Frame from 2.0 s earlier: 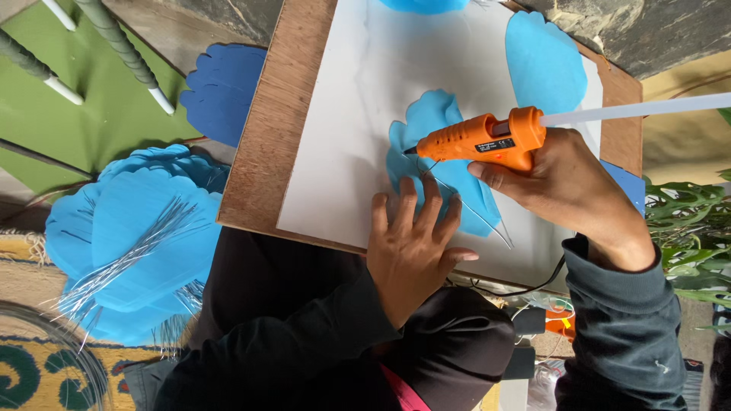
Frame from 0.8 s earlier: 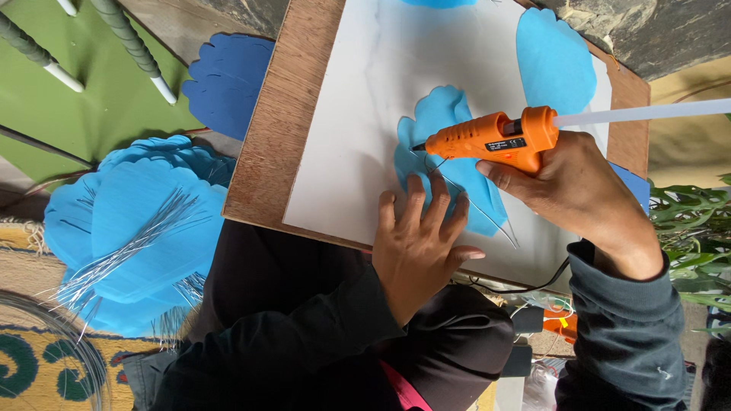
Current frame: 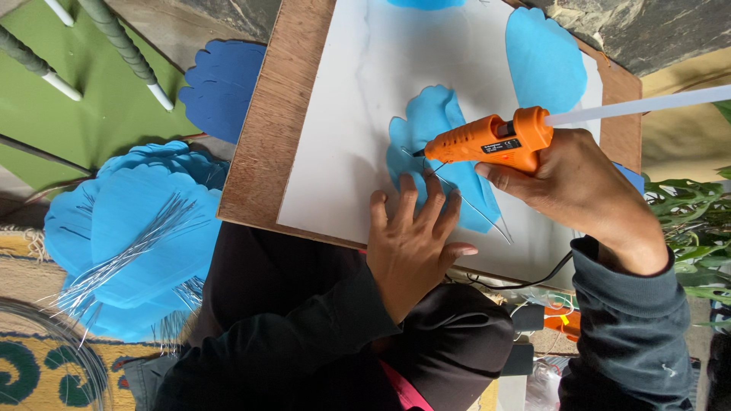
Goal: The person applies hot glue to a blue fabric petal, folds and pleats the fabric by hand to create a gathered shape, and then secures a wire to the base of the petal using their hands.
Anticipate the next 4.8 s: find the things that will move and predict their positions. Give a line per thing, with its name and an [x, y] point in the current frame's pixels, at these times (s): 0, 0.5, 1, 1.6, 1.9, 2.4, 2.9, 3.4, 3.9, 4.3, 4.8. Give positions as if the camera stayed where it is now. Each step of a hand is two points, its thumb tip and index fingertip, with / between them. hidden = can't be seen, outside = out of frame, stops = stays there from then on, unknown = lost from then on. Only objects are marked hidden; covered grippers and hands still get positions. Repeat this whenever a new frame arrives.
orange hot glue gun: [493, 139] [496, 136] [496, 141] [504, 148] [509, 153] [516, 162] [518, 165] [514, 162] [543, 164] [678, 199] [687, 210]
left hand: [482, 249]/[451, 190] [482, 249]/[452, 191] [483, 248]/[452, 190] [481, 250]/[454, 190] [487, 254]/[458, 188] [491, 253]/[464, 191] [493, 254]/[465, 190] [492, 254]/[464, 190] [490, 253]/[464, 191] [485, 247]/[467, 192] [498, 250]/[478, 197]
right hand: [487, 171]/[513, 176] [487, 168]/[496, 165] [489, 171]/[490, 162] [501, 179]/[511, 180] [506, 184]/[526, 187] [513, 193]/[526, 189] [515, 197]/[525, 197] [512, 191]/[517, 181] [527, 195]/[545, 189] [652, 208]/[632, 199] [664, 207]/[662, 216]

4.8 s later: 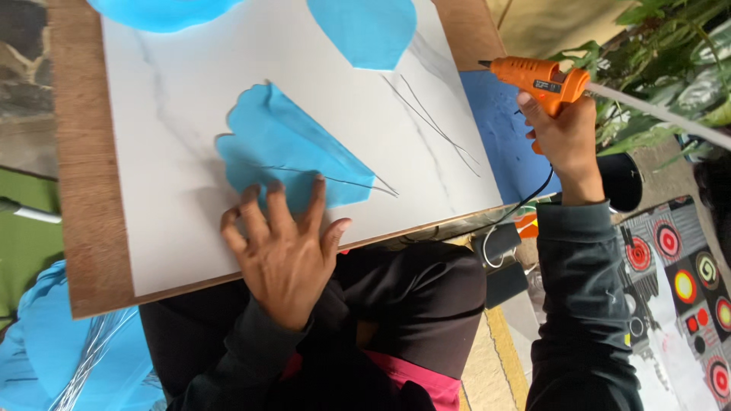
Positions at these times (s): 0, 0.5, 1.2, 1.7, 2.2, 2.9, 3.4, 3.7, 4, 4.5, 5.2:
orange hot glue gun: [546, 85] [530, 112] stops
light blue fabric petal: [288, 148] [288, 148] [288, 148] [282, 147] [281, 155] [284, 146] [291, 142] [292, 141] [291, 140] [292, 138] [281, 134]
left hand: [348, 219]/[318, 176] [350, 217]/[320, 177] [343, 219]/[312, 176] [333, 213]/[312, 182] [229, 218]/[233, 180] [251, 175]/[248, 169] [252, 155]/[230, 161] [240, 152]/[231, 156] [261, 153]/[241, 137] [258, 153]/[241, 154] [253, 161]/[255, 169]
right hand: [522, 93]/[529, 100] [515, 125]/[523, 113] [538, 196]/[531, 202] [336, 214]/[330, 186] [341, 198]/[332, 189] [328, 183]/[327, 179] [310, 170]/[344, 176] [317, 171]/[339, 168] [314, 175]/[330, 167] [314, 165]/[330, 162] [308, 166]/[254, 170]

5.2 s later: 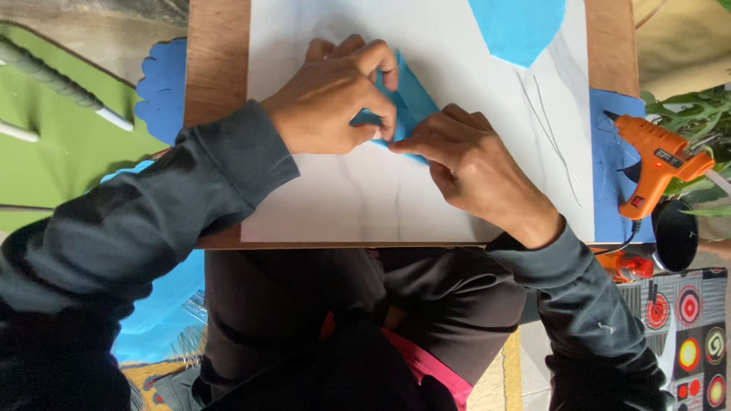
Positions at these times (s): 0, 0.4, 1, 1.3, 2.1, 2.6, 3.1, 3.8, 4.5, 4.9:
light blue fabric petal: [404, 110] [397, 107] [409, 164] [420, 191] [441, 207] [450, 213] [458, 206] [460, 199] [469, 198] [470, 198]
left hand: [379, 133]/[381, 143] [356, 107]/[379, 146] [370, 216]/[388, 194] [425, 274]/[484, 243] [427, 255]/[442, 221] [426, 228]/[462, 196] [431, 227]/[463, 188] [447, 233]/[473, 187] [456, 220]/[463, 178] [459, 212]/[461, 176]
right hand: [442, 156]/[392, 147] [440, 160]/[392, 147] [474, 221]/[471, 209] [443, 163]/[428, 150] [466, 202]/[458, 181] [477, 219]/[464, 204] [485, 223]/[475, 194] [492, 228]/[485, 190] [495, 227]/[495, 189] [502, 223]/[503, 189]

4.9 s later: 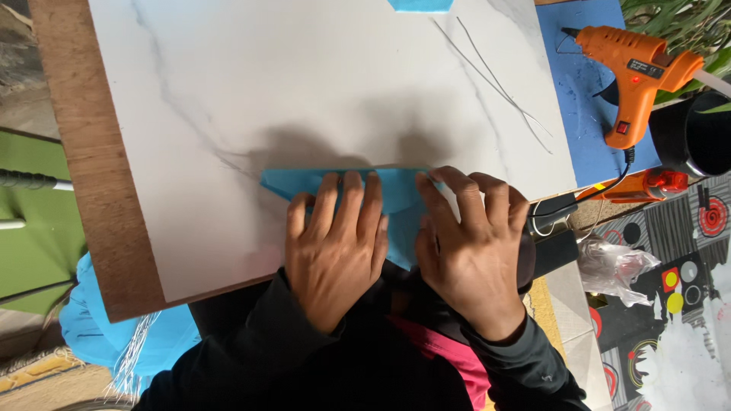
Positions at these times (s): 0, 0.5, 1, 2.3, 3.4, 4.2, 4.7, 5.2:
light blue fabric petal: [380, 200] [360, 200] [357, 198] [385, 199] [381, 216] [363, 210] [376, 200] [400, 214]
left hand: [380, 215]/[370, 176] [364, 226]/[356, 186] [373, 214]/[358, 176] [408, 219]/[383, 166] [400, 243]/[381, 188] [393, 239]/[365, 184] [401, 227]/[370, 178] [355, 273]/[318, 232]
right hand: [431, 215]/[421, 178] [397, 220]/[378, 177] [400, 225]/[380, 177] [447, 214]/[435, 181] [517, 204]/[508, 165] [410, 207]/[380, 178] [410, 210]/[385, 175] [588, 243]/[583, 220]

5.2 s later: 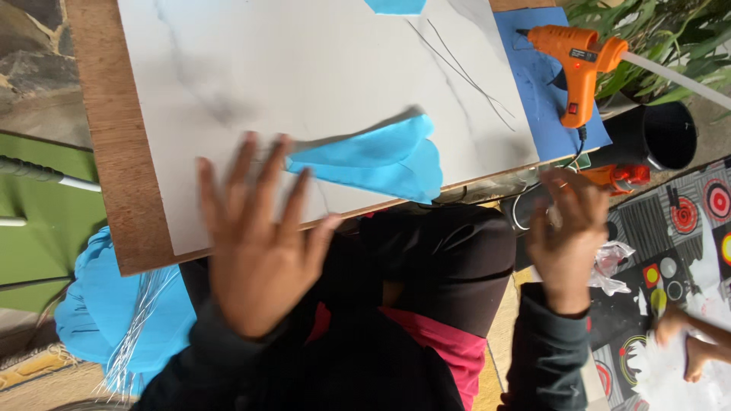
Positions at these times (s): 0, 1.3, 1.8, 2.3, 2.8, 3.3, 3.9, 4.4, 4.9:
orange hot glue gun: [578, 58] [590, 63] [630, 91] [599, 168] [510, 215] [409, 213] [408, 213] [371, 203] [400, 191]
light blue fabric petal: [380, 159] [395, 147] [392, 145] [370, 162] [362, 167] [353, 155] [348, 161] [346, 157] [337, 156]
left hand: [344, 213]/[312, 174] [357, 144]/[359, 136] [364, 155]/[368, 126] [308, 166]/[314, 154] [273, 174]/[295, 163] [265, 171]/[276, 168] [294, 213]/[261, 193] [292, 207]/[265, 191] [289, 213]/[267, 192]
right hand: [546, 199]/[540, 179] [557, 77]/[577, 93] [591, 98]/[621, 104] [555, 166]/[565, 142] [480, 223]/[483, 212] [399, 223]/[399, 209] [403, 225]/[407, 215] [375, 214]/[377, 212] [399, 202]/[408, 202]

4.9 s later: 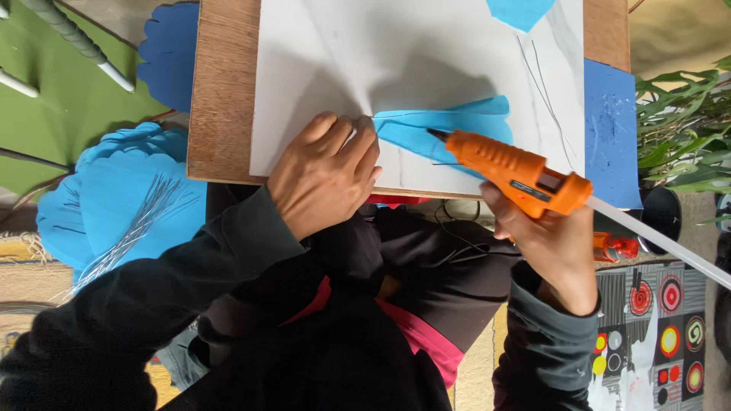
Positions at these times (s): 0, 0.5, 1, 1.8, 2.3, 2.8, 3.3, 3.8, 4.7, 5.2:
orange hot glue gun: [519, 175] [494, 172] [465, 149] [455, 138] [456, 138] [459, 138] [466, 135] [469, 137] [482, 135] [492, 136]
light blue fabric petal: [450, 126] [461, 124] [454, 114] [443, 110] [443, 109] [442, 107] [440, 107] [439, 108] [431, 120] [428, 124]
left hand: [383, 165]/[368, 138] [386, 167]/[377, 139] [383, 168]/[377, 135] [375, 157]/[371, 134] [370, 155]/[370, 133] [366, 154]/[369, 131] [364, 150]/[369, 129] [366, 148]/[369, 131] stops
right hand: [489, 189]/[496, 191] [475, 195]/[481, 180] [452, 168]/[460, 157] [444, 158]/[457, 159] [442, 158]/[459, 160] [445, 164]/[468, 164] [449, 159]/[473, 164] [453, 157]/[478, 166] [473, 156]/[483, 160] [480, 153]/[486, 156]

